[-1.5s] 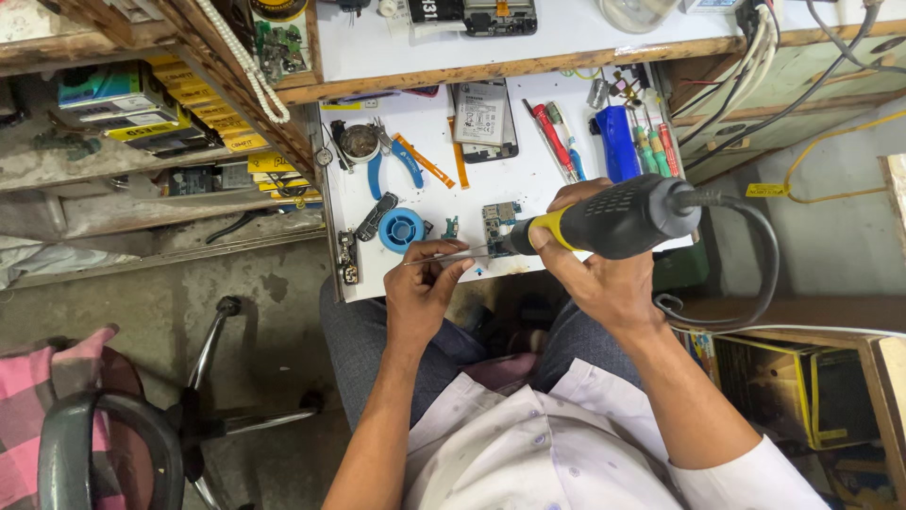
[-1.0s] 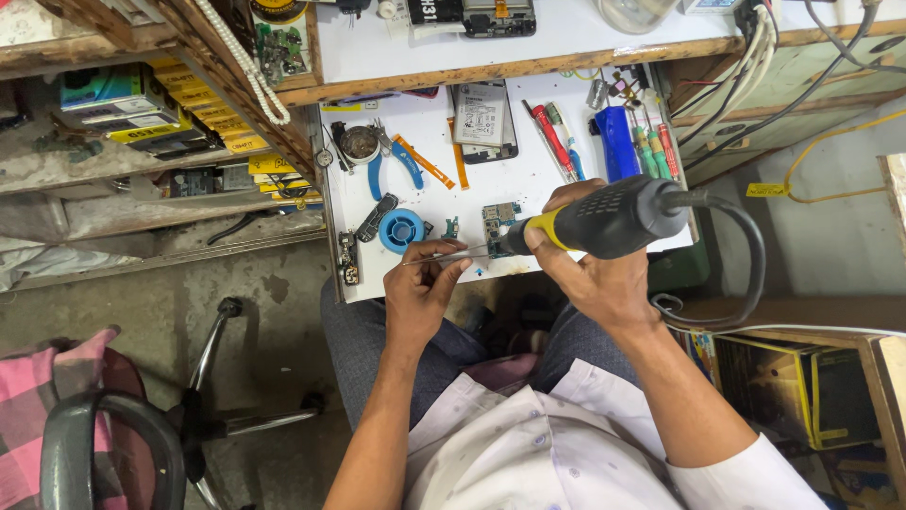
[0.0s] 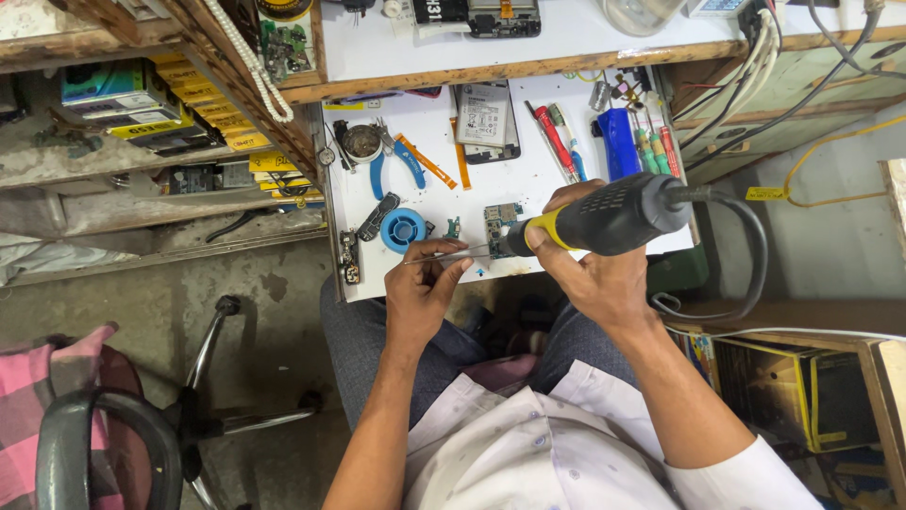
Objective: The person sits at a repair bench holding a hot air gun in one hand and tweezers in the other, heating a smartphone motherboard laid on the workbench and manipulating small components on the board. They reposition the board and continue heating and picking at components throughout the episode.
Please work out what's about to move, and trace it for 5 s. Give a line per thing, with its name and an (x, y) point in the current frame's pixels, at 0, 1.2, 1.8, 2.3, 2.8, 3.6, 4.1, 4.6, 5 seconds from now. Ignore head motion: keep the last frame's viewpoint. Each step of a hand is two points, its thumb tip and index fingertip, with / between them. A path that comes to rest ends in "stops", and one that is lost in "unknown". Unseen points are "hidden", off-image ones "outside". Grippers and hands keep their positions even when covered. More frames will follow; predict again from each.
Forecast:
right hand: (533, 235)/(550, 215) (539, 232)/(556, 213) (541, 232)/(556, 216) (536, 236)/(552, 218) (537, 233)/(554, 215) (525, 243)/(537, 231) (528, 241)/(542, 227) (530, 237)/(544, 222) (532, 237)/(548, 220)

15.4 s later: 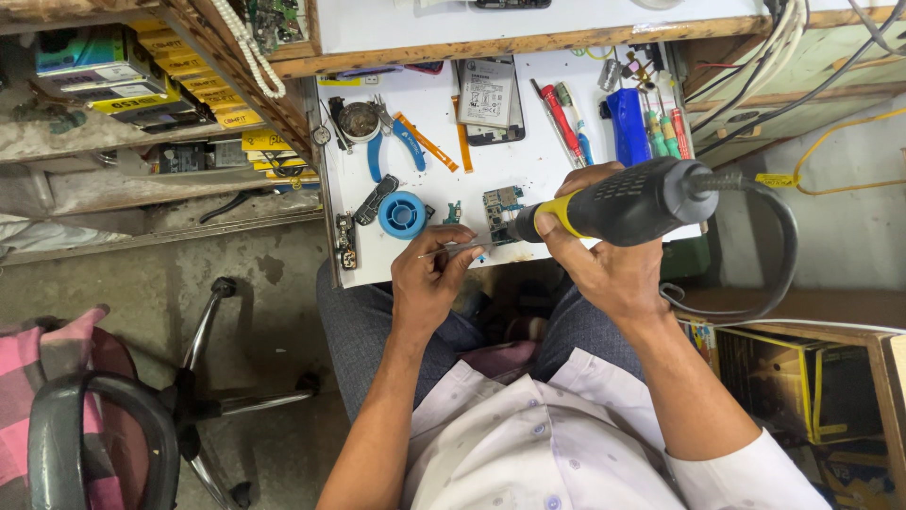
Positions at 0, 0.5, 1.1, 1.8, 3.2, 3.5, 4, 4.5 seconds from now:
black and yellow hot air gun: (619, 205) (615, 208) (618, 208) (635, 213) (622, 212) stops
metal tweezers: (456, 246) (458, 247) (457, 252) (451, 255) (449, 258) (442, 258) (422, 249) (424, 254)
left hand: (477, 249)/(466, 239) (477, 249)/(464, 238) (479, 253)/(467, 241) (474, 257)/(459, 246) (467, 259)/(456, 256) (458, 261)/(448, 254) (438, 250)/(423, 240) (441, 255)/(426, 245)

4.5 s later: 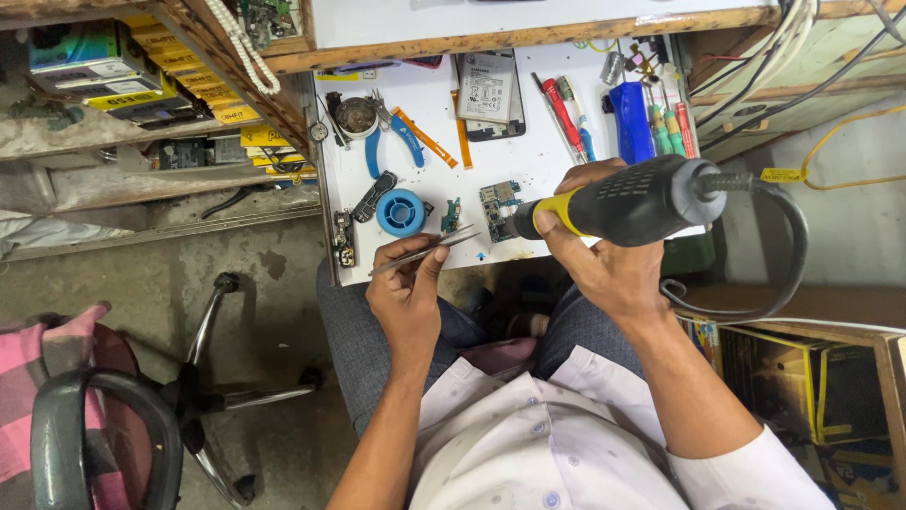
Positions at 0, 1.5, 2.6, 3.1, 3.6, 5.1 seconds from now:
left hand: (441, 252)/(427, 242) (448, 255)/(436, 250) (453, 256)/(443, 249) stops

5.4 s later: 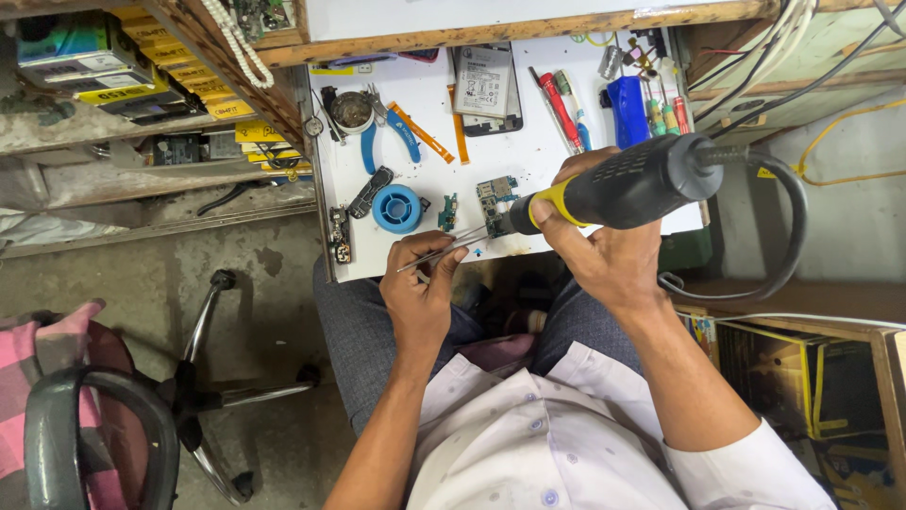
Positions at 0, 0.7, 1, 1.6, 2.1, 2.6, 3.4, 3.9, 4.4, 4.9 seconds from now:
black and yellow hot air gun: (619, 187) (619, 185) (622, 186) (626, 183) (630, 182) (631, 182) (632, 182) (632, 183) (629, 187) (637, 186)
left hand: (462, 250)/(444, 243) (465, 247)/(450, 240) (466, 247)/(450, 239) (471, 246)/(457, 237) stops

